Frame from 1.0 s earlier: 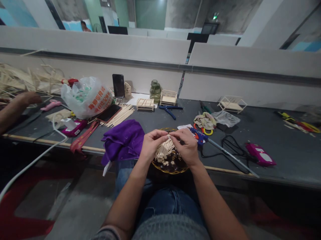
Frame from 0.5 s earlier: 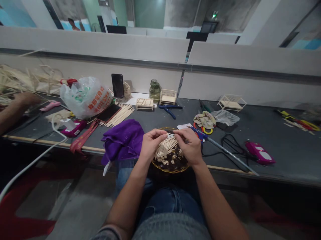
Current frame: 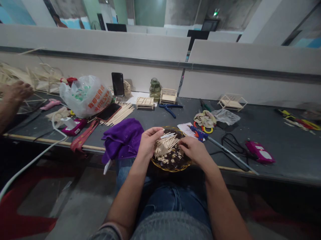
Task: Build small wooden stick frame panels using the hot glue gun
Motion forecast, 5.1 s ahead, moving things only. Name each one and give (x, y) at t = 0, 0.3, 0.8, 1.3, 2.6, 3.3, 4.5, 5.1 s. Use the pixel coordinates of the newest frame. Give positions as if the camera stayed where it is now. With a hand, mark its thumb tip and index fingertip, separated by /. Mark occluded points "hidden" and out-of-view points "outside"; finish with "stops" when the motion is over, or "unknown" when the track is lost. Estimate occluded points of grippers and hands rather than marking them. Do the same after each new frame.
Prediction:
small wooden stick assembly: (164, 131) (165, 131) (166, 133) (167, 133) (167, 134) (167, 134) (168, 134) (171, 137)
left hand: (165, 131)/(163, 130) (166, 133)/(163, 131) (168, 135)/(165, 134) (168, 135)/(166, 134) (169, 135)/(167, 133) (169, 136)/(167, 134) (170, 136)/(167, 135) (173, 138)/(171, 138)
right hand: (180, 146)/(178, 147) (172, 139)/(171, 140) (170, 134)/(168, 133) (170, 134)/(168, 135) (171, 134)/(169, 135) (181, 154)/(181, 157) (178, 151)/(179, 152) (176, 138)/(173, 138)

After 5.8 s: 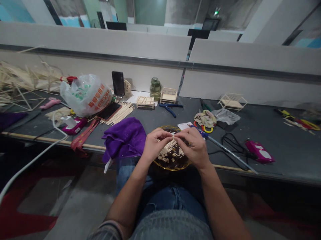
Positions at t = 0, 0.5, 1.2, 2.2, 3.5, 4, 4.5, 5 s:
small wooden stick assembly: (173, 136) (173, 136) (172, 135) (172, 135) (162, 130) (164, 132) (164, 132) (171, 138)
left hand: (174, 138)/(173, 138) (174, 138)/(173, 138) (173, 137)/(171, 136) (174, 138)/(171, 137) (164, 132)/(162, 127) (167, 134)/(164, 130) (166, 135)/(165, 131) (174, 141)/(171, 133)
right hand: (177, 138)/(174, 137) (177, 137)/(173, 137) (179, 136)/(176, 136) (175, 136)/(174, 138) (179, 151)/(177, 153) (175, 153)/(173, 155) (174, 153)/(173, 156) (174, 141)/(172, 140)

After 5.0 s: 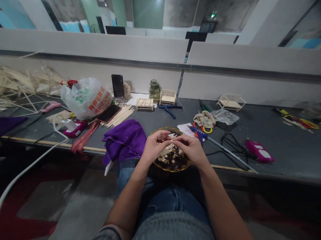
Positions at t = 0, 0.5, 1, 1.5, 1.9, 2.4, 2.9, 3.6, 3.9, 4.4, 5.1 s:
blue hot glue gun: (199, 133) (199, 133) (199, 133) (199, 133) (199, 133) (199, 133) (200, 133) (203, 121) (192, 126) (178, 131) (178, 131)
small wooden stick assembly: (171, 139) (170, 138) (169, 138) (169, 138) (169, 138) (163, 131) (161, 131) (158, 130) stops
left hand: (173, 142)/(171, 134) (172, 139)/(168, 133) (171, 140)/(168, 133) (171, 140)/(167, 133) (172, 139)/(168, 133) (164, 133)/(160, 129) (161, 132)/(158, 128) (158, 131)/(155, 128) stops
right hand: (174, 142)/(172, 142) (172, 141)/(171, 140) (170, 141)/(170, 141) (172, 140)/(171, 141) (171, 140)/(170, 142) (204, 136)/(204, 141) (196, 138)/(201, 141) (197, 135)/(199, 129) (189, 139)/(188, 135) (182, 142)/(180, 137) (181, 142)/(180, 135)

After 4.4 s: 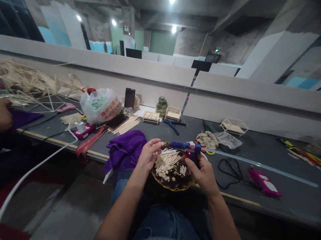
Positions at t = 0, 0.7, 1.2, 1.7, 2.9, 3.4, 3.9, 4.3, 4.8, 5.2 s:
blue hot glue gun: (186, 147) (185, 147) (185, 147) (185, 147) (185, 147) (185, 148) (185, 148) (205, 145) (204, 152) (203, 154)
right hand: (186, 159)/(184, 153) (185, 158)/(184, 151) (185, 159)/(184, 154) (185, 159)/(184, 152) (185, 160)/(185, 151) (186, 159)/(185, 152) (185, 160)/(183, 153) (203, 156)/(204, 153) (201, 156)/(202, 155) (204, 159)/(205, 156)

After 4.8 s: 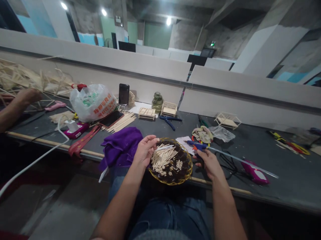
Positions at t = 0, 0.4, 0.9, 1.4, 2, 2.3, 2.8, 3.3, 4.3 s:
small wooden stick assembly: (157, 139) (159, 140) (159, 140) (160, 140) (160, 140) (160, 141) (162, 142) stops
left hand: (159, 140)/(155, 137) (160, 141)/(156, 138) (161, 141)/(157, 138) (161, 141)/(157, 139) (161, 141)/(158, 138) (162, 142)/(158, 139) (163, 143)/(159, 140) stops
right hand: (196, 150)/(197, 149) (199, 153)/(200, 150) (176, 155)/(177, 158) (174, 155)/(175, 157) (176, 155)/(177, 157) (173, 147)/(171, 148) (167, 145)/(165, 146) stops

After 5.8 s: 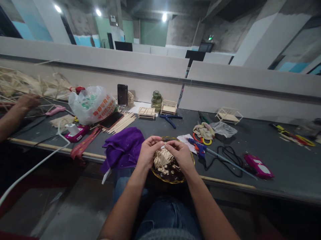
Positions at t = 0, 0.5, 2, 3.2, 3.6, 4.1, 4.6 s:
blue hot glue gun: (198, 145) (198, 145) (198, 145) (191, 139) (182, 145) (179, 146) (179, 145)
small wooden stick assembly: (164, 143) (165, 143) (160, 140) stops
left hand: (165, 143)/(162, 140) (166, 144)/(163, 140) (162, 141)/(157, 137) (161, 140)/(156, 136) stops
right hand: (165, 145)/(165, 146) (166, 145)/(166, 146) (199, 148)/(199, 153) (187, 148)/(184, 146) (180, 154)/(178, 155) (178, 154)/(176, 152) (178, 154)/(177, 152)

